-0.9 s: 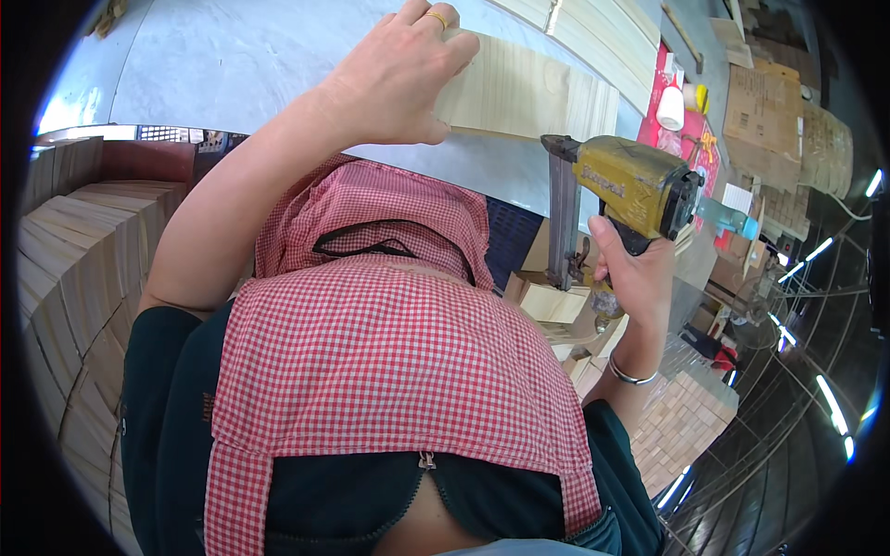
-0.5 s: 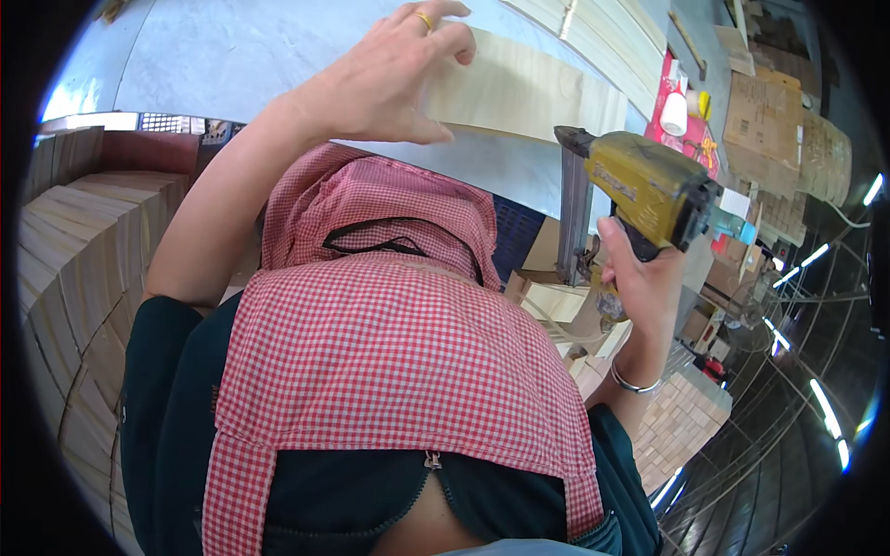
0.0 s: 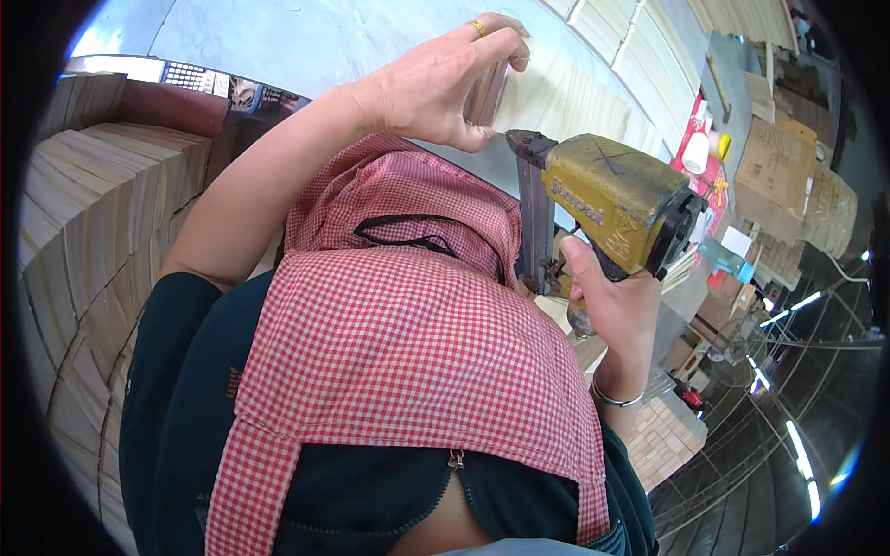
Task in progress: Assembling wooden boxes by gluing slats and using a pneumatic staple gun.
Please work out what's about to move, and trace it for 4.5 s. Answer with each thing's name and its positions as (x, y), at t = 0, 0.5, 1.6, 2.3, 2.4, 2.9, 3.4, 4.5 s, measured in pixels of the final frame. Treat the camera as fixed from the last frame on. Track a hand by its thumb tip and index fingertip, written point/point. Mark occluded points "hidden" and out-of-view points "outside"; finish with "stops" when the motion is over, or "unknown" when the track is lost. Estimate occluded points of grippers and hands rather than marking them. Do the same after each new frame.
yellow pneumatic staple gun: (609, 203) (628, 189) (649, 93) (695, 143) (694, 152) (683, 146) (701, 166) hidden
light wooden box: (556, 100) (557, 94) (531, 92) (570, 120) (588, 125) (577, 126) (581, 130) (277, 0)
left hand: (471, 128)/(514, 66) (478, 125)/(529, 45) (500, 123)/(480, 15) (528, 142)/(549, 77) (544, 153)/(574, 106) (540, 150)/(567, 108) (542, 148)/(576, 109) (280, 134)/(277, 117)
right hand: (564, 245)/(589, 212) (568, 231)/(600, 198) (618, 134)/(634, 134) (669, 171)/(677, 174) (671, 180)/(676, 184) (661, 176)/(666, 176) (675, 186)/(677, 191) (654, 157)/(682, 168)

